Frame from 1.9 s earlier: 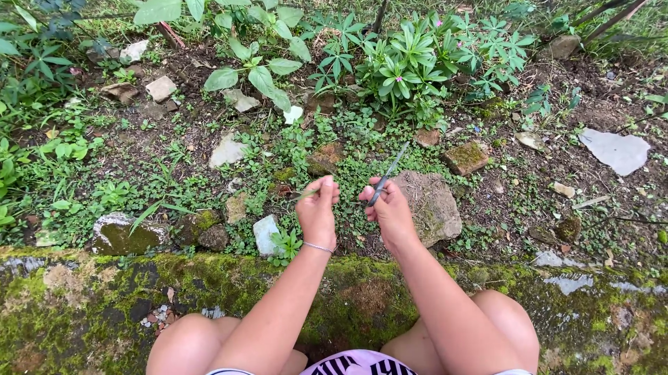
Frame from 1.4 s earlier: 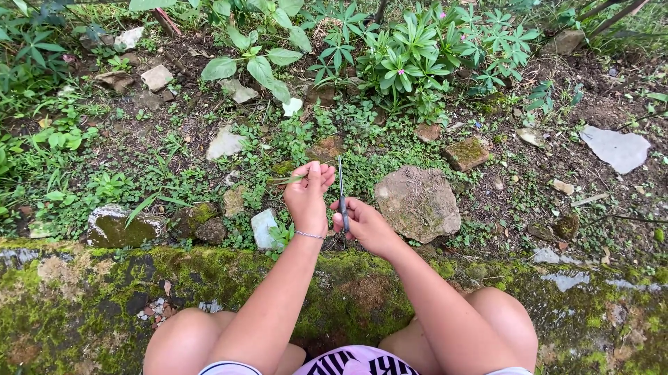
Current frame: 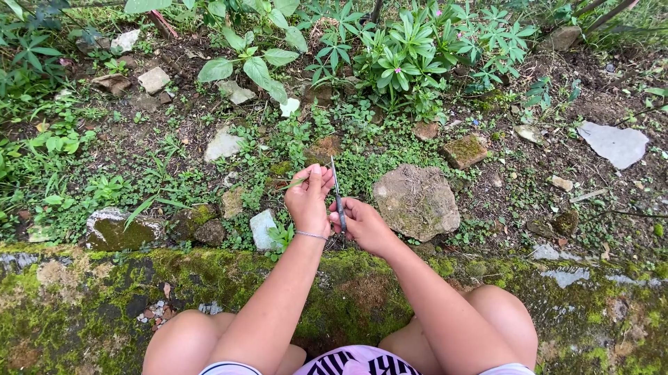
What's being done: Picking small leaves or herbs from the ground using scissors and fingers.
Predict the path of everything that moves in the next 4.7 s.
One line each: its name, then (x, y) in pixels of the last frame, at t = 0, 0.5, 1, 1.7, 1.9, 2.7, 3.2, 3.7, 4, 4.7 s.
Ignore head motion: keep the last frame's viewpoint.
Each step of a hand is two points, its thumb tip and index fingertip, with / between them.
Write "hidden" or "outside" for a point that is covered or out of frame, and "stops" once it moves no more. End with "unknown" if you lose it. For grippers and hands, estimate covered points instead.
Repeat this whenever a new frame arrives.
dark-handled scissors: (337, 198) (337, 199) (338, 198) (337, 200) (336, 199) (338, 197) (374, 175) (391, 173) (393, 173) (363, 183)
thin green plant stem: (295, 183) (296, 184) (296, 181) (296, 183) (297, 183) (299, 183) (314, 183) (335, 187) (335, 183) (317, 171)
left hand: (316, 168)/(317, 167) (315, 167)/(317, 166) (315, 167)/(318, 166) (313, 166)/(316, 166) (317, 167)/(320, 166) (320, 167)/(324, 165) (338, 172)/(340, 167) (357, 187)/(359, 180) (360, 191)/(358, 175) (332, 167)/(334, 165)
right hand: (330, 217)/(329, 214) (330, 217)/(329, 213) (330, 217)/(329, 214) (329, 219)/(328, 215) (330, 218)/(329, 214) (331, 217)/(331, 213) (354, 190)/(358, 180) (368, 183)/(379, 175) (369, 183)/(381, 175) (350, 197)/(350, 188)

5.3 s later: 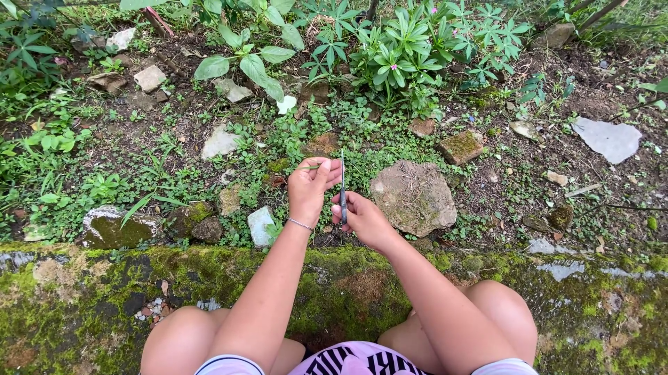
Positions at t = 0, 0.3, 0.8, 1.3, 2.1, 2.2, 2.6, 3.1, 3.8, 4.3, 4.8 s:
thin green plant stem: (311, 168) (311, 168) (312, 167) (312, 167) (317, 165) (317, 166) (320, 161) (327, 162) (327, 161) (322, 163) (315, 169)

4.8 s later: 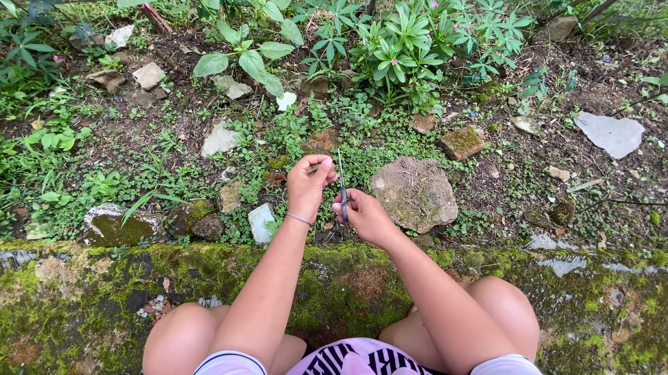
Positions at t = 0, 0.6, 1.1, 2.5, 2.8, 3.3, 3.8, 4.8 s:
dark-handled scissors: (342, 187) (339, 190) (341, 190) (379, 166) (381, 167) (382, 167) (390, 163) (379, 169)
thin green plant stem: (315, 167) (312, 163) (316, 165) (338, 169) (349, 179) (354, 177) (353, 176) (335, 161)
left hand: (328, 160)/(330, 159) (320, 157)/(316, 151) (326, 160)/(319, 151) (343, 172)/(341, 163) (354, 182)/(352, 173) (357, 183)/(356, 169) (353, 181)/(354, 173) (336, 161)/(331, 148)
right hand: (333, 205)/(336, 206) (330, 208)/(333, 208) (332, 208)/(335, 209) (358, 179)/(367, 166) (360, 179)/(370, 168) (363, 178)/(369, 170) (369, 174)/(377, 166) (364, 176)/(365, 171)

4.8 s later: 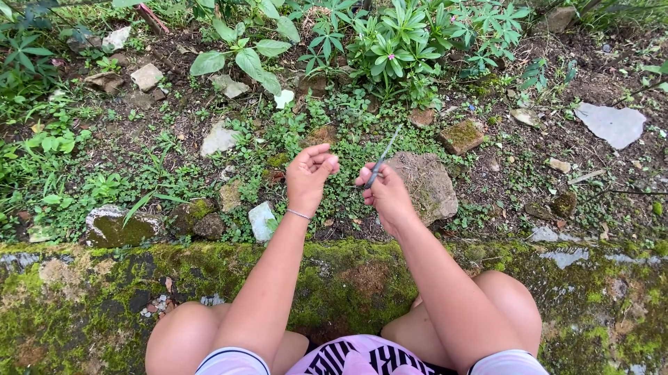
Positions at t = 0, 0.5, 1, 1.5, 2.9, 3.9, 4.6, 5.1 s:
dark-handled scissors: (378, 165) (339, 188) (338, 187) (336, 189) (339, 188) (336, 188) (350, 179) (362, 183)
left hand: (334, 159)/(329, 146) (326, 154)/(318, 143) (325, 154)/(317, 142) (325, 154)/(320, 146) (321, 154)/(321, 145) (323, 153)/(324, 146) (322, 151)/(324, 141) (339, 158)/(334, 144)
right hand: (363, 172)/(365, 167) (330, 206)/(328, 200) (330, 205)/(329, 200) (329, 207)/(327, 202) (329, 205)/(331, 197) (328, 208)/(332, 205) (339, 195)/(339, 193) (351, 201)/(367, 198)

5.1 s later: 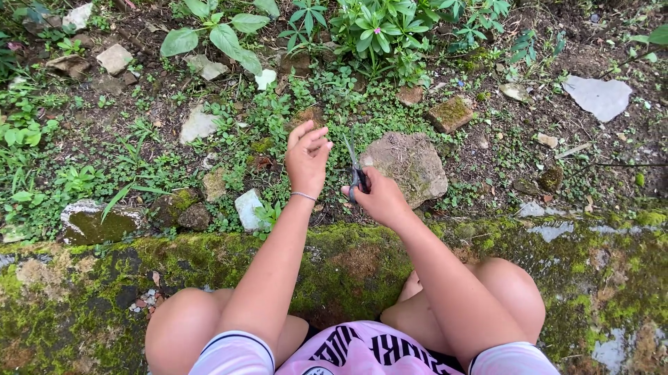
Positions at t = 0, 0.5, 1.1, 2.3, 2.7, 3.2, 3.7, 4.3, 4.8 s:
dark-handled scissors: (355, 169) (360, 176) (470, 196) (476, 213) (469, 208) (465, 203) (466, 202) stops
left hand: (330, 143)/(324, 129) (326, 137)/(325, 144) (366, 153)/(366, 145) (437, 202)/(440, 190) (437, 207)/(440, 197) (420, 200)/(418, 199) (425, 198)/(427, 196) (437, 209)/(449, 190) (440, 197)/(446, 197)
right hand: (344, 188)/(361, 184) (344, 191)/(362, 193) (469, 226)/(485, 200) (489, 225)/(487, 208) (482, 210)/(475, 203) (478, 203)/(470, 200) (480, 199)/(469, 195) (487, 207)/(477, 198) (482, 211)/(475, 198)

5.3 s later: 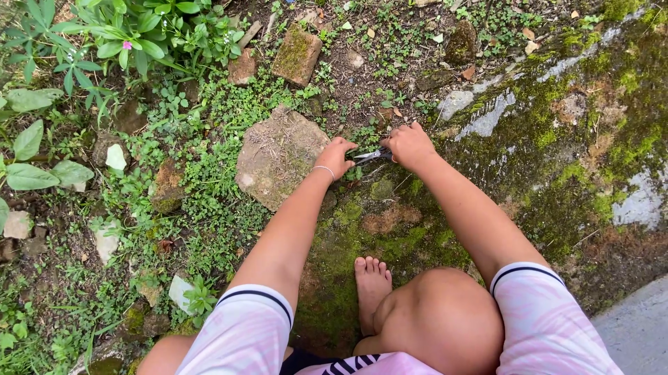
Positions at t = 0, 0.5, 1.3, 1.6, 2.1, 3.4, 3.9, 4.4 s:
dark-handled scissors: (378, 154) (376, 153) (374, 158) (384, 155) (330, 145) (107, 239) (128, 248) (124, 249)
left hand: (354, 166)/(356, 148) (353, 148)/(350, 149) (353, 146)/(349, 147) (329, 140)/(329, 142) (229, 188)/(234, 183) (52, 284)/(61, 261) (101, 289)/(112, 270) (110, 277)/(120, 268)
right hand: (395, 159)/(382, 145) (391, 160)/(384, 148) (388, 163)/(392, 160) (396, 166)/(394, 147) (328, 166)/(326, 150) (116, 270)/(117, 244) (139, 274)/(133, 249) (137, 275)/(134, 257)

